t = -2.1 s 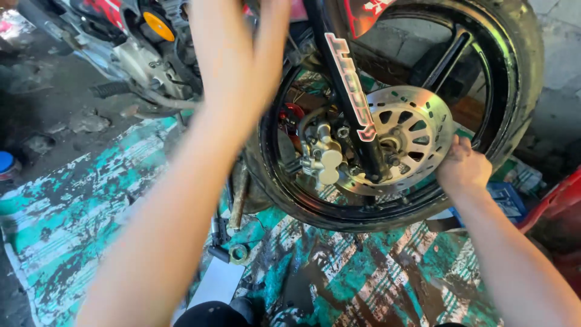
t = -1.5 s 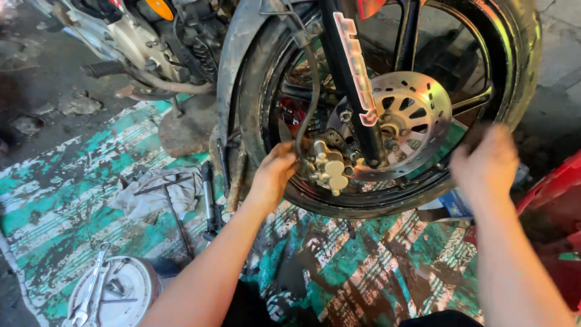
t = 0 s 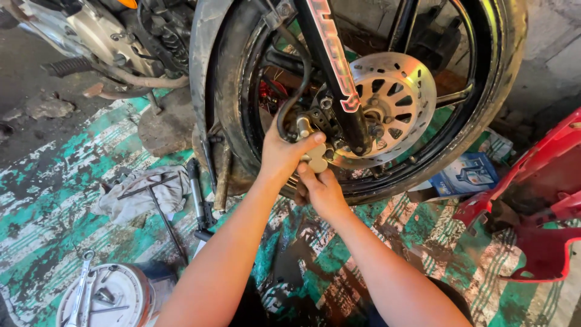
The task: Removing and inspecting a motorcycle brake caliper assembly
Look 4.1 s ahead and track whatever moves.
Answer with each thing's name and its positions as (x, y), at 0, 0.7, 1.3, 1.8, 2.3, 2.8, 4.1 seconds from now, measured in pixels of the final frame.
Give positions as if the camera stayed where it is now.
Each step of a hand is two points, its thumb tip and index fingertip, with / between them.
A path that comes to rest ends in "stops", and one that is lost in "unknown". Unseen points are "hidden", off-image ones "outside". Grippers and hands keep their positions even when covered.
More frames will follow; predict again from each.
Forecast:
gold brake caliper with hose: (311, 145) (313, 120) (310, 134) (311, 149) (313, 150) (302, 138) (304, 129)
left hand: (327, 138)/(297, 107) (333, 125)/(306, 103) (322, 126)/(305, 117) (285, 124)/(290, 133) (318, 128)/(306, 131) (289, 120)/(285, 123) (292, 109)/(286, 108)
right hand: (300, 162)/(301, 186) (301, 142)/(296, 154) (298, 158)/(297, 171) (304, 178)/(313, 181) (322, 143)/(309, 166) (315, 141)/(312, 161) (311, 147)/(300, 185)

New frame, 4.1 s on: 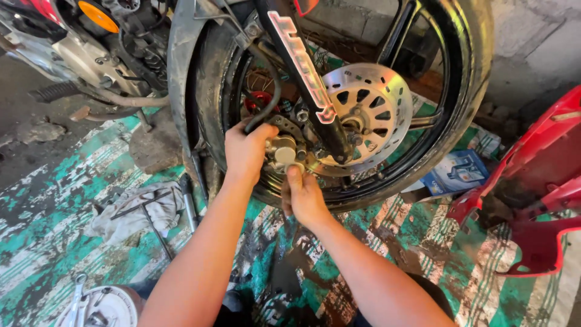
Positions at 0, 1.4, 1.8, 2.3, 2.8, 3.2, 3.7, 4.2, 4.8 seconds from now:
gold brake caliper with hose: (284, 148) (288, 164) stops
motorcycle front wheel with brake disc: (349, 96) (340, 102) (339, 103) (337, 102) stops
left hand: (273, 128)/(268, 127) (283, 144)/(274, 146) stops
right hand: (293, 165)/(285, 203) (336, 174)/(338, 178) (356, 162)/(357, 165) (367, 159)/(371, 160) (380, 145)/(384, 149) (384, 135)/(385, 141) (395, 133)/(393, 139) (384, 134)/(383, 140) (395, 139)/(395, 144)

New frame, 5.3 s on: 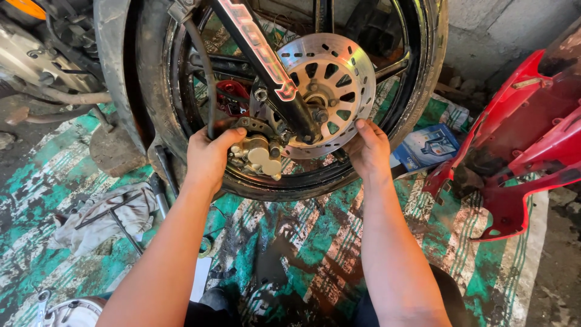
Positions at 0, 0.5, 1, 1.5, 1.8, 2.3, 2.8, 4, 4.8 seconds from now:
gold brake caliper with hose: (256, 152) (256, 152) (258, 150) (258, 146) (254, 145) (249, 144) (248, 135) (257, 153) (229, 154)
left hand: (250, 129)/(243, 127) (250, 129)/(242, 130) (253, 145)/(230, 115) (259, 133)/(235, 108) (250, 138)/(227, 112) (242, 133)/(220, 109) (242, 117)/(213, 84) (246, 143)/(222, 123) (194, 136)/(186, 119)
right hand: (357, 117)/(357, 120) (358, 120)/(361, 125) (313, 168)/(314, 163) (287, 153)/(245, 178) (279, 149)/(261, 173) (271, 157)/(259, 187) (258, 158)/(242, 187) (277, 168)/(260, 185) (245, 171)/(244, 199)

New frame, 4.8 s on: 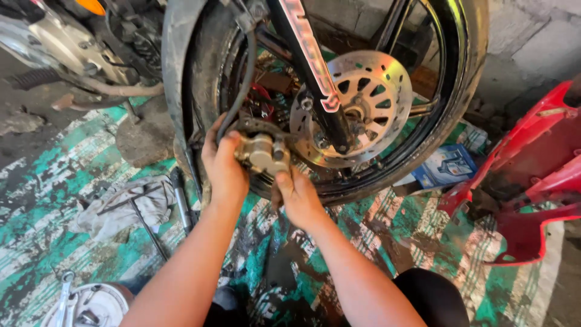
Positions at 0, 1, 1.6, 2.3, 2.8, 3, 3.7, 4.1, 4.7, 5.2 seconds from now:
gold brake caliper with hose: (263, 153) (196, 190) (207, 193) (225, 193) (226, 194) stops
motorcycle front wheel with brake disc: (345, 89) (341, 89) (346, 93) (340, 84) (338, 85) (337, 85) stops
left hand: (233, 133)/(225, 117) (213, 140)/(210, 155) (214, 138)/(214, 153) (238, 140)/(243, 156) (240, 138)/(232, 166) (240, 138)/(230, 167) (240, 139)/(230, 169) (240, 139)/(227, 169) (240, 139)/(230, 169) (244, 139)/(236, 168)
right hand: (279, 169)/(274, 197) (434, 125)/(429, 91) (317, 236)/(318, 212) (355, 215)/(362, 202) (377, 197)/(379, 191) (376, 194)/(379, 189) (376, 193)/(379, 188) (377, 192)/(382, 186) (378, 193)/(382, 186) (431, 138)/(436, 136)

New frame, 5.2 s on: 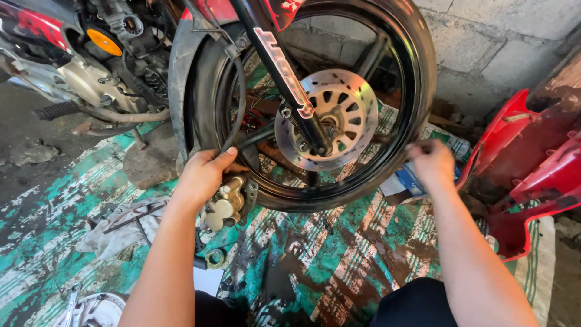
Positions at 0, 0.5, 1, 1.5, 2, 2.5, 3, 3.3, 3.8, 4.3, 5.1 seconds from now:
gold brake caliper with hose: (226, 202) (213, 201) (208, 199) (213, 192) (209, 193) (206, 190) (213, 181) (214, 179) (214, 184) (204, 187) (201, 179)
motorcycle front wheel with brake disc: (319, 106) (317, 104) (320, 102) (324, 103) (325, 101) (335, 96) (340, 109) (324, 125) (302, 142) (303, 155) (298, 136)
left hand: (237, 152)/(231, 177) (225, 150)/(219, 175) (228, 173)/(214, 174) (226, 156)/(221, 166) (224, 147)/(228, 163) (209, 141)/(214, 151) (206, 137)/(210, 136) (205, 132)/(206, 130) (207, 135)/(200, 121) (200, 160)/(194, 132) (203, 147)/(192, 126)
right hand: (410, 149)/(414, 147) (391, 138)/(395, 133) (368, 138)/(371, 132) (349, 150)/(353, 152) (356, 147)/(357, 150) (356, 145)/(361, 148) (339, 155)/(347, 156) (304, 165)/(310, 165) (286, 186)/(289, 174) (389, 148)/(371, 133) (308, 136)/(313, 129)

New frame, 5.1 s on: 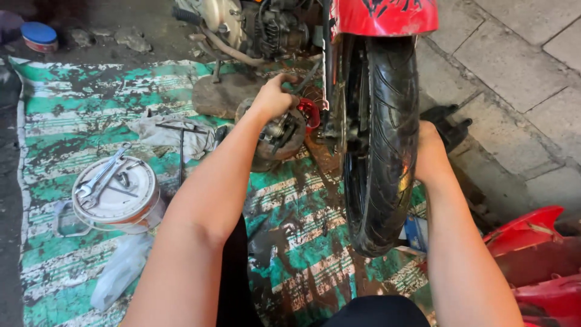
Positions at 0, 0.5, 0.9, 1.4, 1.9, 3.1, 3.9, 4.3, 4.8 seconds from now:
left hand: (297, 103)/(296, 83) (298, 102)/(301, 88) (299, 99)/(302, 89) (299, 98)/(301, 88) (298, 99)/(301, 89) (298, 97)/(302, 87) (301, 99)/(305, 89) stops
right hand: (389, 140)/(394, 139) (381, 207)/(386, 201) (378, 229)/(385, 223) (380, 238)/(389, 232) (390, 231)/(393, 235) (389, 233)/(397, 230) (392, 227)/(397, 222) (391, 222)/(395, 216) (394, 221)/(397, 213)

